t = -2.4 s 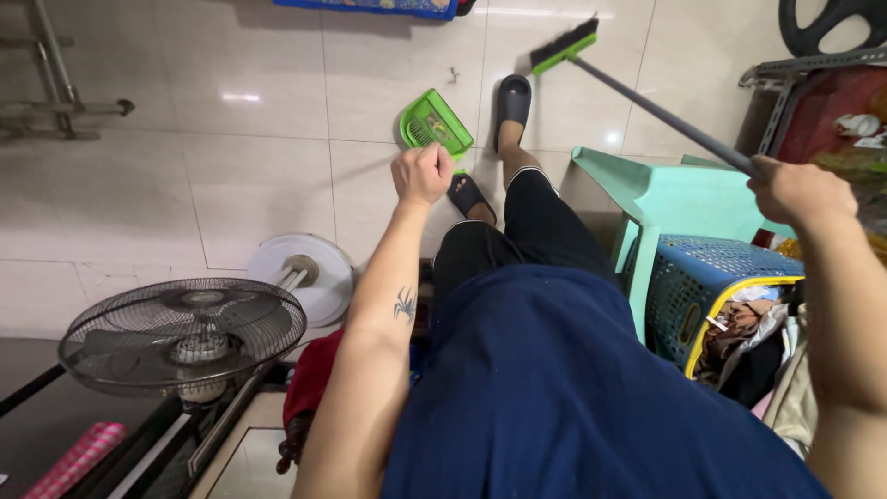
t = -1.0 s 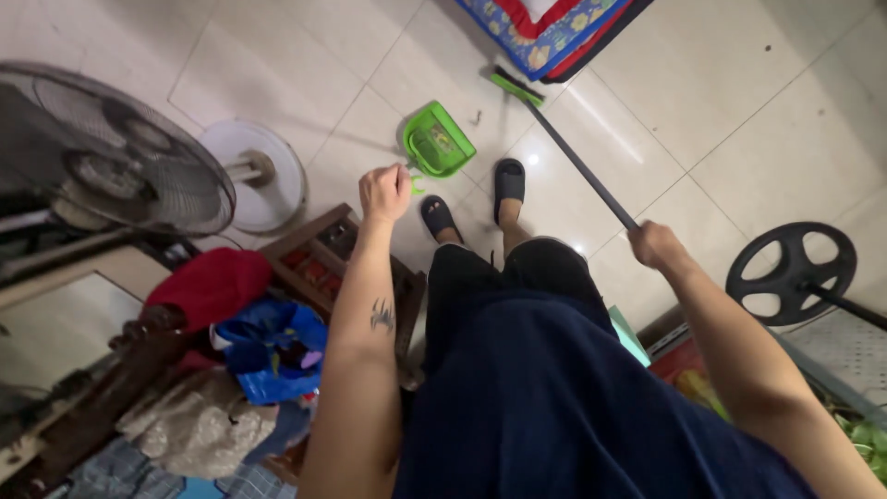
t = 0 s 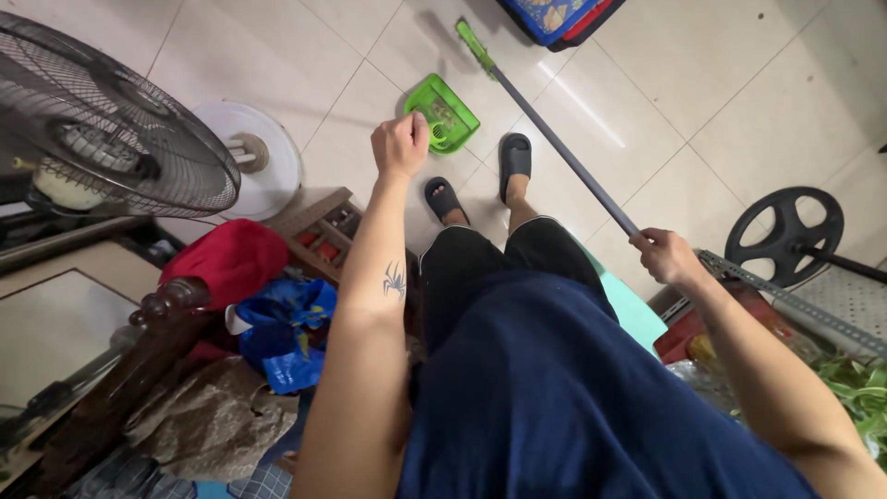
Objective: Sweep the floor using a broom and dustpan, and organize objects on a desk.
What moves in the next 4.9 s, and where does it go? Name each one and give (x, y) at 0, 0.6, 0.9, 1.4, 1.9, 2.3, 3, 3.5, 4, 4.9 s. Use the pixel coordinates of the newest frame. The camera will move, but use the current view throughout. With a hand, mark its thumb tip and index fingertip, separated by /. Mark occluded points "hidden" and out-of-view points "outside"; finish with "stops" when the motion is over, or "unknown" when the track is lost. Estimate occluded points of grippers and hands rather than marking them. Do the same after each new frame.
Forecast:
green broom with grey handle: (543, 129) (540, 122) (515, 74) (478, 51) (535, 107) (446, 16) (501, 123) (422, 173) (485, 100) (518, 166)
green long-handled dustpan: (441, 118) (377, 130) (346, 133) (352, 137) (372, 141) (378, 148) (441, 240) (457, 268) (518, 252) (695, 164)
left hand: (421, 115)/(419, 131) (340, 168)/(341, 181) (323, 176)/(326, 191) (351, 177)/(360, 188) (366, 163)/(371, 187) (412, 207)/(411, 229) (461, 286)/(466, 307) (520, 290)/(529, 302) (630, 255)/(651, 261) (795, 155)/(826, 151)
right hand: (633, 237)/(635, 244) (583, 212)/(582, 217) (578, 156)/(584, 162) (563, 104)/(555, 84) (646, 110)/(636, 105) (565, 21)/(552, 7) (621, 109)/(587, 95) (501, 104)/(475, 110) outside (522, 68)/(512, 83)

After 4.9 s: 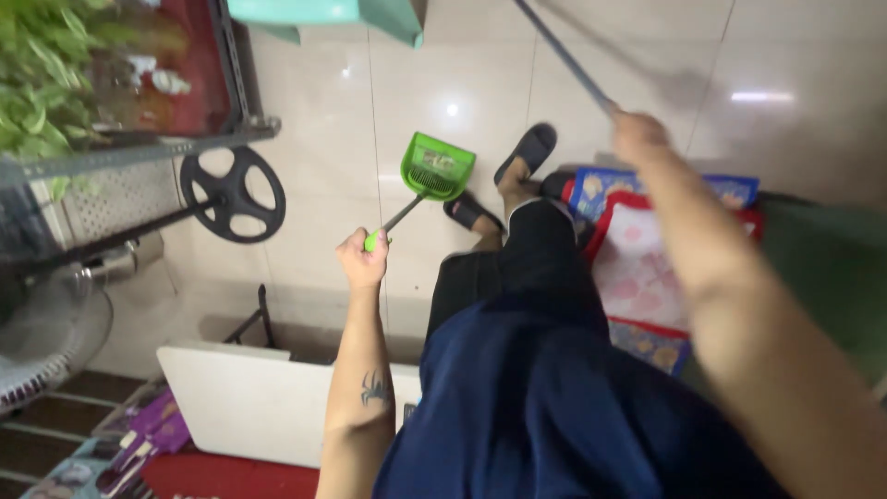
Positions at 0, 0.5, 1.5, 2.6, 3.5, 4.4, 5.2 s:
green broom with grey handle: (554, 44) (625, 135) (514, 162) (506, 142) (531, 118) (492, 142) (569, 100)
green long-handled dustpan: (437, 168) (441, 152) (445, 144) (421, 155) (415, 152) (417, 153) (541, 39)
left hand: (384, 229)/(368, 247) (381, 226)/(363, 241) (398, 201)/(379, 212) (369, 221)/(352, 236) (357, 226)/(341, 240) (370, 214)/(354, 229) (589, 117)/(563, 83)
right hand: (622, 127)/(616, 111) (691, 255)/(699, 229) (569, 276)/(563, 257) (548, 242)/(544, 223) (537, 226)/(536, 218) (533, 252)/(525, 232) (585, 116)/(598, 91)

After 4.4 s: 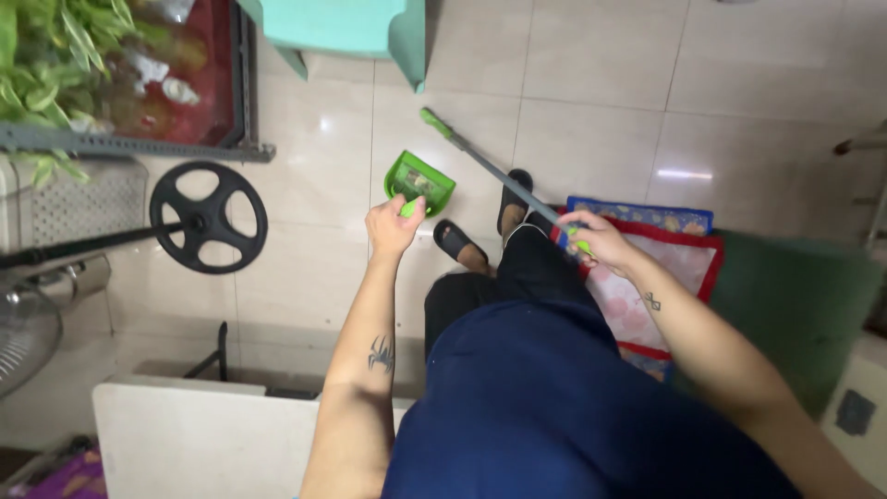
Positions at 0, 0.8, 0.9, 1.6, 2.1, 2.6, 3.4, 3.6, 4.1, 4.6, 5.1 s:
green broom with grey handle: (496, 172) (670, 66) (689, 50) (735, 40) (757, 113) (797, 129) (780, 124) (639, 187) stops
green long-handled dustpan: (419, 184) (624, 27) (657, 16) (666, 36) (703, 96) (743, 101) (707, 91) (616, 150) stops
left hand: (425, 198)/(404, 214) (642, 104)/(620, 78) (648, 97)/(634, 70) (688, 92)/(686, 68) (741, 164)/(770, 130) (729, 102)/(760, 67) outside outside outside outside outside
right hand: (573, 239)/(562, 223) (661, 85)/(667, 69) (676, 72)/(680, 60) (732, 55)/(740, 45) (821, 138)/(818, 138) (857, 161)/(862, 160) outside outside outside outside outside

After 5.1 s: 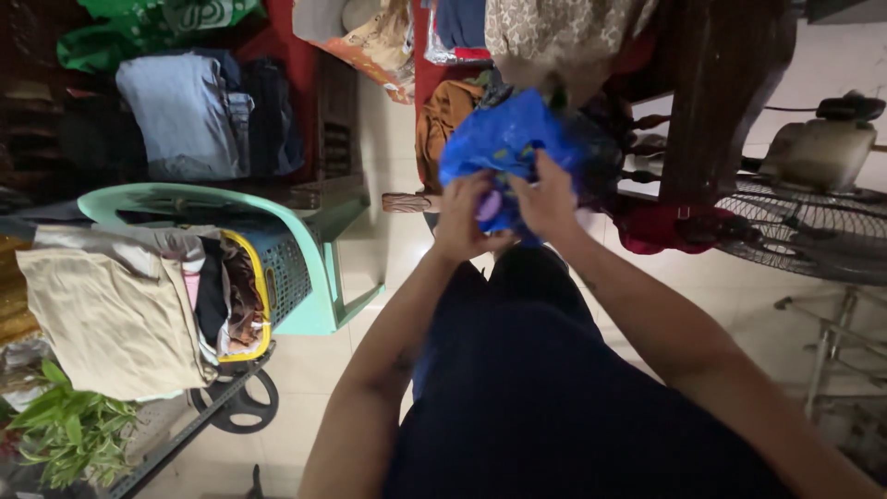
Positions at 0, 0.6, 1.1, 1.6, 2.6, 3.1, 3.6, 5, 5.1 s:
blue plastic bag: (510, 159) (383, 176) (375, 176) (369, 175) (368, 179) (373, 183) (384, 182) stops
dark grey striped garment: (593, 146) (593, 146) (530, 135) (536, 143) (432, 84) stops
beige patterned garment: (565, 39) (565, 39) (565, 39) (565, 39) (618, 21) (629, 108) (666, 127) (559, 154) (560, 159)
left hand: (510, 225)/(493, 183) (387, 217)/(361, 180) (368, 215)/(340, 178) (349, 202)/(326, 170) (355, 212)/(329, 180) (355, 205)/(332, 174) (370, 211)/(346, 177) stops
right hand: (508, 182)/(522, 158) (494, 166)/(505, 141) (507, 143)/(528, 110) (599, 150)/(616, 129) outside (639, 144)/(680, 126) (641, 153)/(670, 145) (530, 161)/(561, 100) (525, 158)/(572, 110)

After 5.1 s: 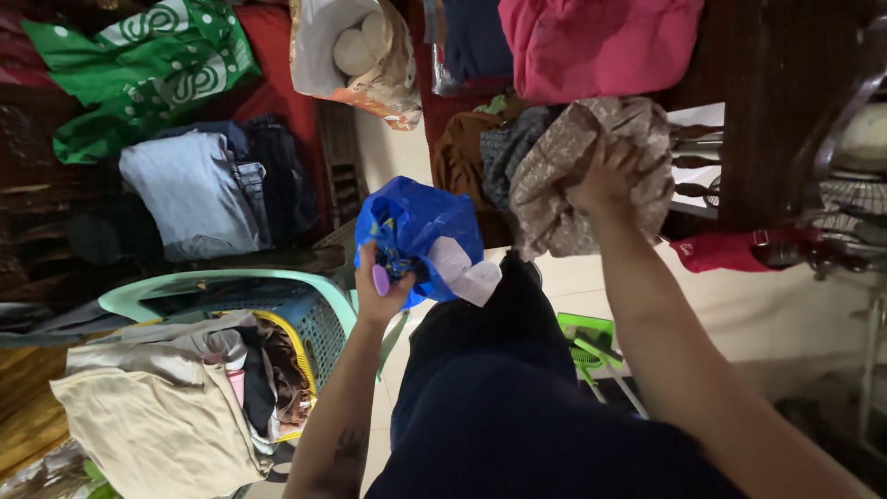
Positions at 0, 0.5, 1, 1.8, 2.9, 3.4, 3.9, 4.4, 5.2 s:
blue plastic bag: (419, 237) (447, 178) outside outside outside stops
left hand: (409, 272)/(382, 242) (462, 209)/(428, 166) unknown
right hand: (562, 186)/(608, 130) (610, 159)/(637, 90) outside outside outside (371, 129)/(357, 104) (303, 91)/(290, 68) outside outside

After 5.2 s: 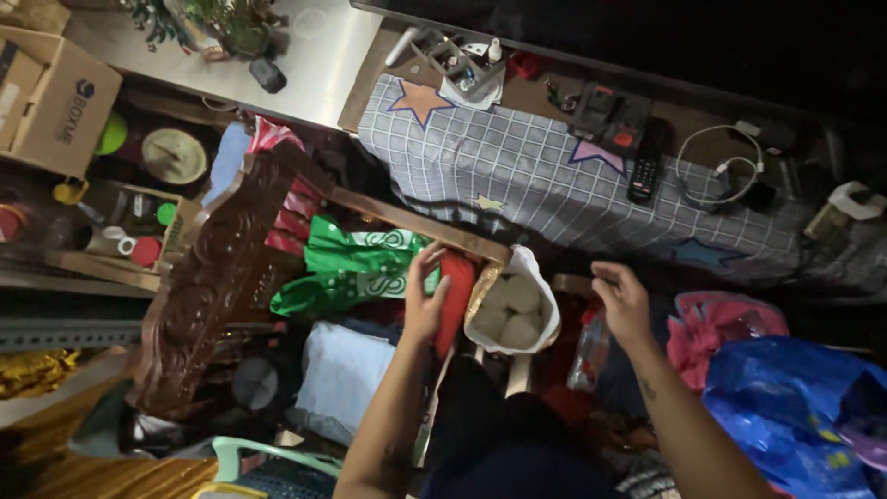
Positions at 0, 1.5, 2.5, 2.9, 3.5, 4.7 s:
grey compartment organizer tray: (460, 65) (447, 46) (451, 57) (459, 69) stops
black and red battery pack: (628, 122) (628, 122) (628, 122) (628, 122) (639, 121) (645, 111)
black and red battery pack: (595, 111) (595, 111) (595, 111) (595, 111) (606, 106) (608, 97)
left hand: (448, 278)/(433, 244) (430, 130)/(413, 100) (432, 130)/(414, 101) (436, 135)/(418, 104) (583, 148)/(581, 112) (567, 153)/(571, 128)
right hand: (595, 279)/(596, 264) (465, 105)/(469, 100) (477, 99)/(477, 92) (542, 139)/(546, 121) (624, 153)/(643, 119) (682, 178)/(708, 163)

